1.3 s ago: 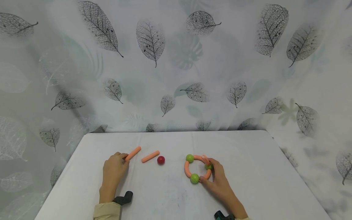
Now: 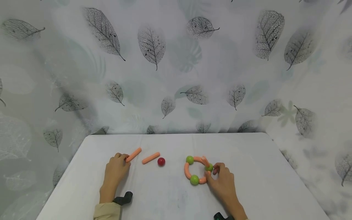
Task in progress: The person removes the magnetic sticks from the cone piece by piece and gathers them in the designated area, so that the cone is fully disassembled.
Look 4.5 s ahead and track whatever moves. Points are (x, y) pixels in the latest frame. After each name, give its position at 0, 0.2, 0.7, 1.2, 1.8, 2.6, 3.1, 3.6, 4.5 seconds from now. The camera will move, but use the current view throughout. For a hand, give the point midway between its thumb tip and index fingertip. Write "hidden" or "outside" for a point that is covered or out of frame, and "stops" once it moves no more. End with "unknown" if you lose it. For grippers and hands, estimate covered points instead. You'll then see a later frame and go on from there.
straight orange magnetic stick: (206, 162) (206, 161) (204, 163) (201, 164) (197, 165) (195, 165) (194, 165) (193, 169) (193, 173)
green magnetic ball: (209, 167) (209, 167) (207, 166) (202, 166) (196, 166) (193, 166) (190, 166) (188, 170) (184, 175)
green magnetic ball: (190, 160) (190, 160) (187, 165) (184, 171) (181, 177) (180, 180) (181, 184) (187, 193) (197, 199)
green magnetic ball: (194, 180) (194, 180) (199, 184) (200, 186) (202, 187) (201, 186) (203, 184) (207, 182) (206, 177)
curved orange magnetic stick: (204, 180) (204, 179) (206, 180) (207, 175) (203, 174) (202, 175) (201, 173) (201, 174) (197, 173)
curved orange magnetic stick: (199, 159) (199, 159) (196, 162) (191, 164) (187, 167) (183, 169) (182, 172) (182, 183) (185, 191)
curved orange magnetic stick: (186, 170) (187, 170) (188, 177) (188, 183) (189, 189) (189, 190) (192, 191) (199, 195) (206, 193)
left hand: (130, 161) (130, 160) (129, 160) (128, 160) (135, 154) (157, 155) (170, 160) (188, 168) (190, 176)
right hand: (212, 171) (211, 171) (211, 169) (207, 169) (203, 173) (197, 176) (198, 175) stops

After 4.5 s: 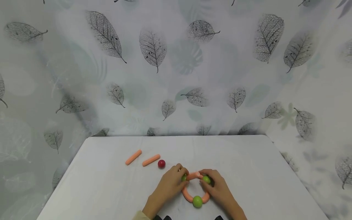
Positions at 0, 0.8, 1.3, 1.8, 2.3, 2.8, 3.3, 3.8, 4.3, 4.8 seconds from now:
straight orange magnetic stick: (193, 176) (189, 178) (188, 180) (184, 173) (174, 162) (162, 156) (147, 155) (141, 157) (141, 162) (140, 164)
left hand: (190, 179) (190, 180) (190, 180) (184, 175) (172, 167) (160, 161) (143, 159) (138, 161) (141, 166) (139, 171)

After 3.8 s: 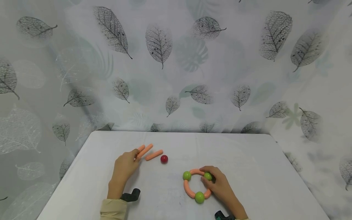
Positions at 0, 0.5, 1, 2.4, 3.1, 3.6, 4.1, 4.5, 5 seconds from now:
straight orange magnetic stick: (145, 151) (144, 156) (143, 158) (142, 159) stops
curved orange magnetic stick: (188, 189) (188, 189) (188, 189) (188, 189) (188, 189) (188, 189) (188, 189) (188, 190) (191, 196)
left hand: (141, 155) (144, 161) (142, 165) (137, 164) (150, 164) (168, 168) (183, 172) (189, 178) (191, 184)

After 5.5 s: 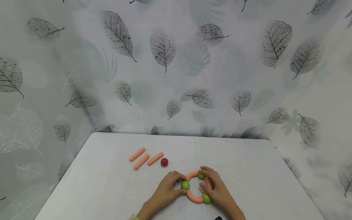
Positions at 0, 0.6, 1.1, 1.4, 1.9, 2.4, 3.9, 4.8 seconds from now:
green magnetic ball: (185, 185) (185, 183) (184, 183) (184, 183) (184, 183) (183, 185) (181, 181) (168, 169)
green magnetic ball: (207, 198) (206, 192) (205, 192) (205, 191) (204, 192) (204, 193) (204, 191) (205, 190)
curved orange magnetic stick: (194, 198) (192, 195) stops
left hand: (189, 187) (189, 185) (189, 185) (189, 184) (188, 185) (188, 186) (185, 181) (172, 170)
right hand: (200, 177) (195, 180) (193, 181) (193, 182) (192, 184) (192, 184) (192, 183) (194, 181)

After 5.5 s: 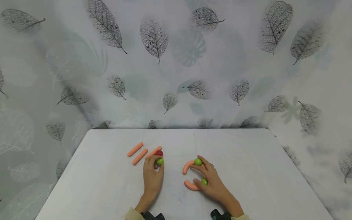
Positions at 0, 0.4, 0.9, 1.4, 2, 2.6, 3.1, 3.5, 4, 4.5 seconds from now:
green magnetic ball: (205, 182) (205, 182) (205, 181) (205, 181) (205, 192) (203, 200) stops
green magnetic ball: (198, 162) (198, 162) (197, 163) (196, 163) (193, 171) (192, 177) stops
curved orange magnetic stick: (187, 165) (187, 165) (187, 165) (186, 167) (184, 177) (182, 182) (182, 182) (181, 182) (179, 182) (176, 180)
curved orange magnetic stick: (190, 186) (190, 186) (191, 187) (192, 188) (194, 198) (190, 207) stops
curved orange magnetic stick: hidden hidden (205, 171) (204, 172) (203, 178) (201, 184) stops
left hand: (164, 161) (164, 162) (165, 161) (177, 166) (188, 174) (189, 178) (188, 180) (188, 180) (187, 181) (180, 178)

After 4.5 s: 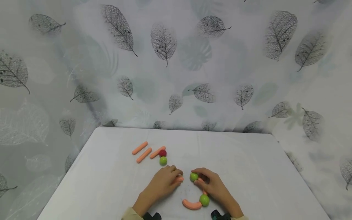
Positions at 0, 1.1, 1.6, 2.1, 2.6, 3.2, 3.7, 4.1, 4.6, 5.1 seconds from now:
green magnetic ball: (204, 200) (204, 199) (204, 199) (204, 199) (203, 199) (197, 196) (193, 191) stops
green magnetic ball: (194, 177) (194, 176) (194, 176) (194, 176) (194, 176) (198, 172) stops
curved orange magnetic stick: (179, 179) (167, 176) (163, 178) (162, 174) (162, 169) stops
curved orange magnetic stick: (191, 206) (190, 204) (190, 204) (190, 204) (190, 204) (184, 194) (182, 186) (184, 188) stops
left hand: (183, 178) (164, 178) (162, 178) (161, 175) (161, 169) (157, 166) (177, 179) (188, 190) (190, 191) (190, 192)
right hand: (194, 177) (195, 177) (195, 176) (195, 176) (195, 176) (198, 173) (200, 169) (199, 172) (197, 187) (196, 192)

